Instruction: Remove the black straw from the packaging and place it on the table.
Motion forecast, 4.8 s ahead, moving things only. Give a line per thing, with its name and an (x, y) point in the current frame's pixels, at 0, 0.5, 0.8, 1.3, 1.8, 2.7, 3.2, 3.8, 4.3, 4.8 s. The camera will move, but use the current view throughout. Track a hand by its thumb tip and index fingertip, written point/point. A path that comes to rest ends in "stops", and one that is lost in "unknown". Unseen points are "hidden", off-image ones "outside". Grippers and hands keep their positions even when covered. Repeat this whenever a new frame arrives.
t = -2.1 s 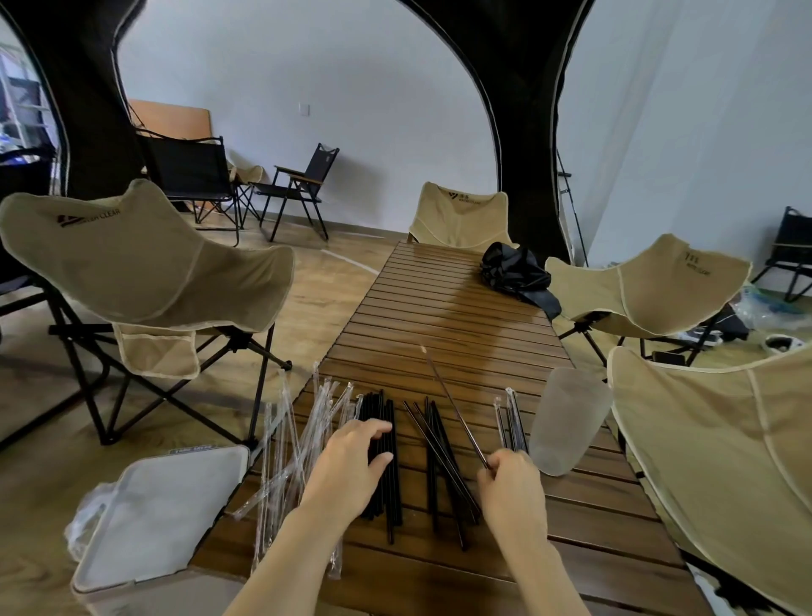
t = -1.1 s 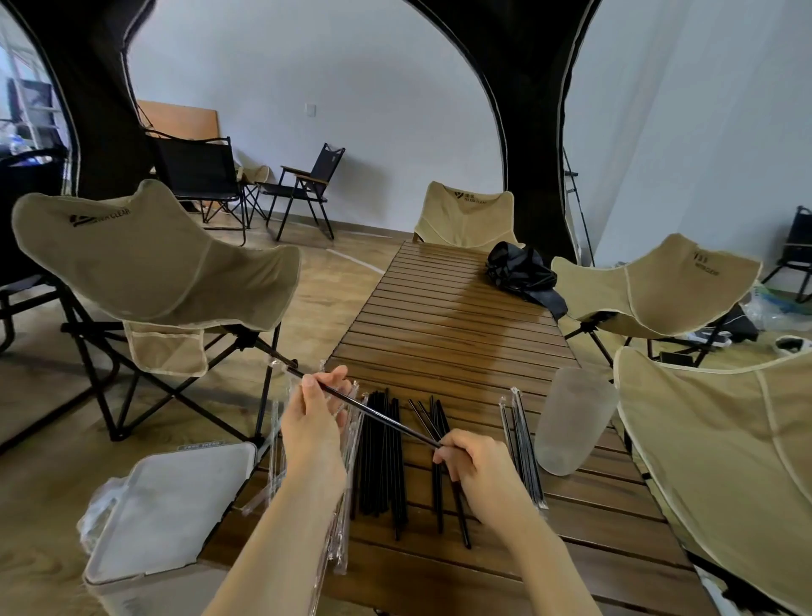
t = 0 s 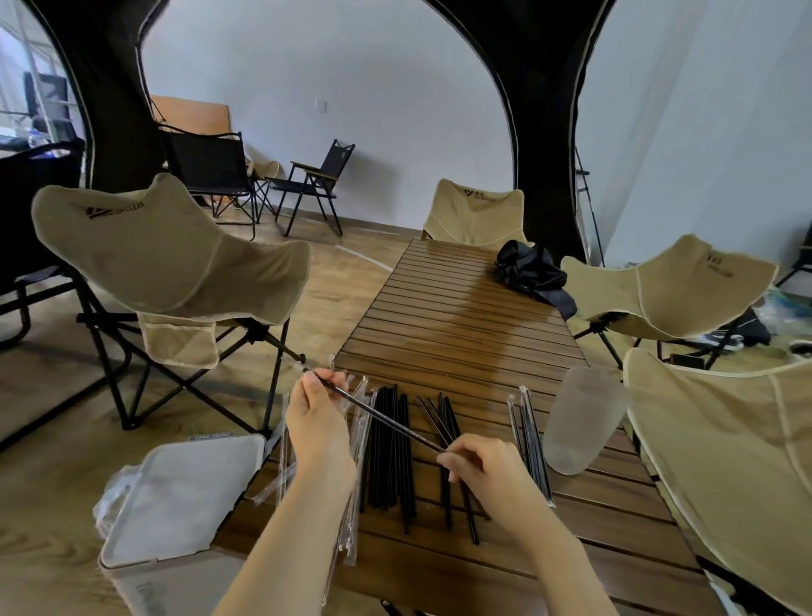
black straw: (379, 415) (377, 415) (378, 409) (373, 417) (386, 409) (437, 440) (435, 431) (444, 433) (463, 440) (493, 412)
clear plastic straw wrapper: (377, 414) (377, 415) (378, 409) (378, 418) (383, 408) (412, 439) (390, 421) (382, 423) (366, 429) (298, 404)
left hand: (312, 370)/(340, 371) (317, 371)/(341, 371) (331, 373)/(356, 376) (310, 387)/(332, 390) (342, 375)/(369, 379) (386, 431)/(405, 436) (350, 413)/(360, 436) (362, 423)/(355, 389) (373, 428)/(367, 440) (281, 393)/(282, 411)
right hand: (441, 454)/(440, 467) (438, 446)/(434, 468) (438, 435)/(438, 460) (455, 444)/(445, 450) (446, 448)/(440, 452) (506, 453)/(490, 445) (512, 448)/(499, 442) (529, 445)/(516, 445) (541, 446)/(529, 445) (551, 452)/(545, 445)

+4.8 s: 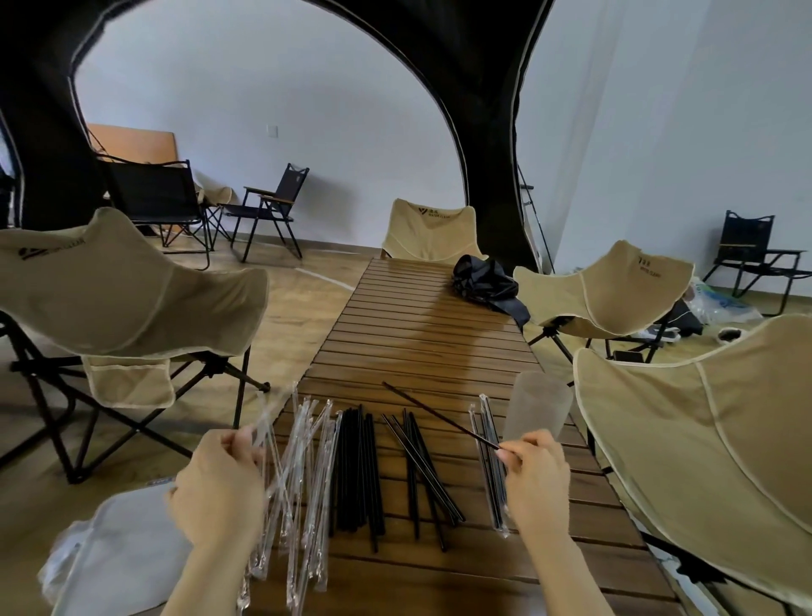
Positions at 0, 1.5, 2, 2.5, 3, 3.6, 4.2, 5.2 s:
black straw: hidden (482, 464) (482, 464) (481, 463) (455, 476) (349, 438) (357, 440) (363, 429)
clear plastic straw wrapper: hidden (482, 464) (482, 464) (481, 463) (454, 473) (345, 435) (353, 439) (363, 429)
bunch of black straws: (357, 472) (373, 464) (374, 463) (370, 459) (376, 472) stops
left hand: (240, 426)/(242, 443) (412, 547)/(395, 465) (393, 516)/(390, 460) (405, 480)/(402, 450) (407, 472)/(411, 452) (324, 416)/(340, 417) (307, 416)/(338, 420) (325, 410)/(346, 414)
right hand: (505, 453)/(500, 448) (410, 497)/(394, 487) (406, 508)/(388, 485) (464, 506)/(461, 483) (477, 505)/(480, 494) (418, 464)/(409, 465) (426, 450)/(434, 474) (439, 441)/(439, 466)

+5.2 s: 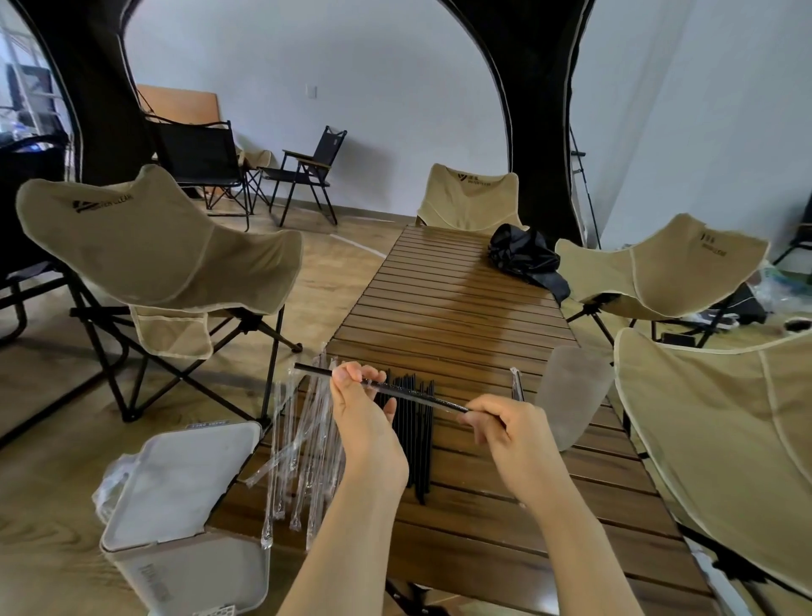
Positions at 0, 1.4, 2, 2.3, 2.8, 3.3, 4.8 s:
black straw: (387, 390) (378, 366) (383, 371) (404, 342) (382, 383) (375, 379) (509, 377)
clear plastic straw wrapper: (387, 390) (378, 367) (384, 374) (402, 344) (360, 373) (356, 369) (315, 388)
left hand: (350, 368)/(371, 374) (374, 354)/(399, 366) (373, 355)/(396, 366) (404, 335)/(433, 351) (343, 355)/(366, 342) (339, 351)/(358, 345) (317, 395)/(303, 386)
right hand: (465, 409)/(464, 434) (440, 420)/(430, 423) (442, 428)/(443, 458) (438, 422)/(429, 439) (474, 423)/(463, 431) (448, 426)/(437, 437) (575, 411)/(569, 406)

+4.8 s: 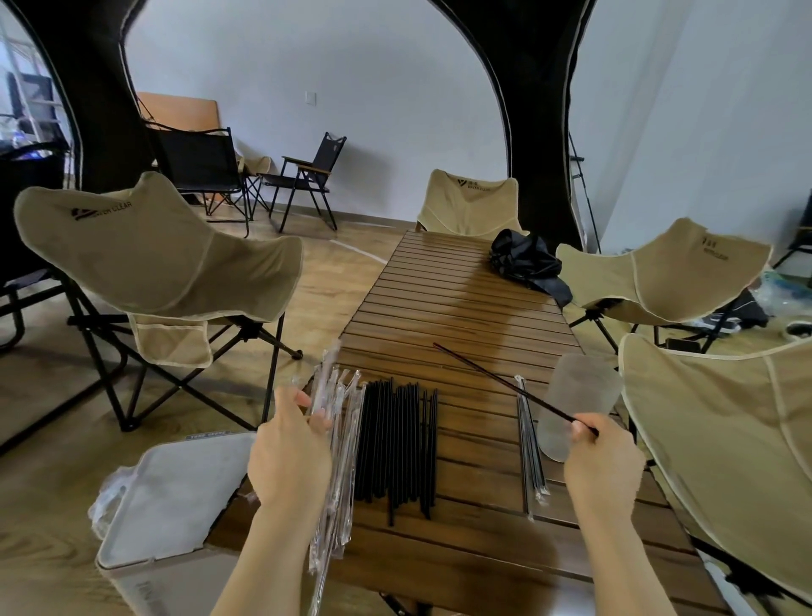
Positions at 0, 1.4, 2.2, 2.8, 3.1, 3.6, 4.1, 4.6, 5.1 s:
black straw: (518, 389) (479, 461) stops
black straw: (524, 451) (513, 452) (371, 414) (373, 399) (384, 404) (381, 402) (384, 386) stops
clear plastic straw wrapper: (524, 451) (513, 452) (366, 410) (373, 399) (384, 404) (386, 402) (396, 391) stops
left hand: (319, 407)/(304, 397) (362, 460)/(369, 430) (335, 381)/(362, 390) (352, 383)/(376, 393) (331, 370)/(358, 369) (327, 382)/(351, 392) (397, 382)/(417, 390) (410, 391)/(426, 392) (409, 390)/(416, 384)
right hand: (584, 421)/(577, 416) (506, 497)/(511, 482) (437, 454)/(437, 475) (436, 431)/(432, 449) (452, 434)/(447, 453) (458, 413)/(454, 435) (444, 419)/(443, 438) (459, 429)/(450, 435) (452, 432)/(441, 425)

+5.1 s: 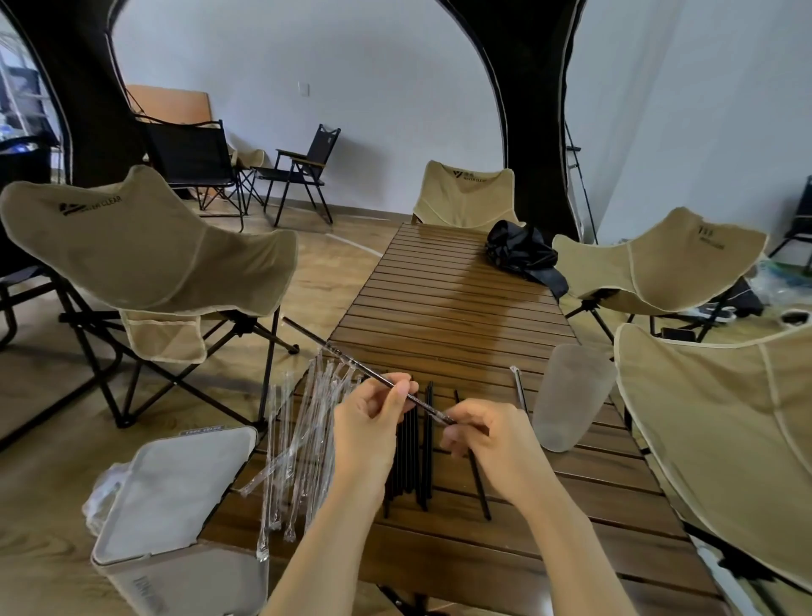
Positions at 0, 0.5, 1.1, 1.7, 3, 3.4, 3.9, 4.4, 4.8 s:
black straw: (472, 457) (472, 457) (472, 457) (472, 457) (472, 457) (464, 442) (446, 446) (432, 448) (432, 448)
black straw: (376, 376) (396, 395) (430, 411) (444, 414) (456, 435) hidden hidden hidden hidden
clear plastic straw wrapper: (387, 382) (368, 382) (373, 404) (369, 408) (317, 432) hidden hidden hidden hidden
wrapped black straw: (520, 394) (520, 394) (520, 394) (520, 394) (520, 394) (520, 394) (520, 394) (520, 394) (515, 429)
bunch of black straws: (409, 448) (409, 448) (409, 448) (409, 448) (409, 448) (409, 448) (387, 428) stops
left hand: (402, 383)/(409, 377) (308, 346)/(322, 340) (356, 419)/(355, 370) (346, 405)/(358, 406) (324, 441)/(333, 435) (344, 449)/(316, 415) (425, 496)/(429, 446) (412, 471)/(426, 432) (417, 469)/(434, 445)
right hand: (446, 424)/(434, 418) (470, 431)/(471, 433) (508, 421)/(493, 415) (518, 423)/(506, 419) (468, 452)/(473, 456) (462, 461)/(469, 443) (439, 478)/(421, 446) (499, 465)/(506, 435) (510, 485)/(504, 465)

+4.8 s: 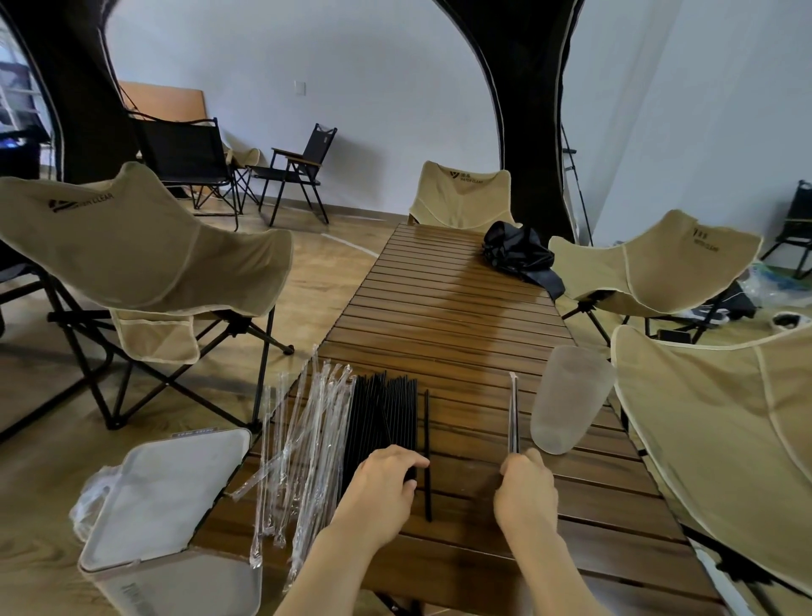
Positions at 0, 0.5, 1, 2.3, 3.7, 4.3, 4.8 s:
wrapped black straw: (514, 432) (529, 439) hidden (437, 367) (405, 369) (435, 372) (417, 396)
left hand: (414, 472)/(431, 448) (426, 457)/(441, 435) (498, 416)/(500, 432) (432, 368)/(460, 380) (407, 373)/(429, 374) (445, 386)/(469, 388) (377, 376)/(402, 386)
right hand: (508, 487)/(502, 467) (528, 466)/(531, 457) (539, 458)/(531, 446) (496, 436)/(489, 434) (471, 437)/(466, 448) (480, 432)/(470, 434) (486, 428)/(475, 431)

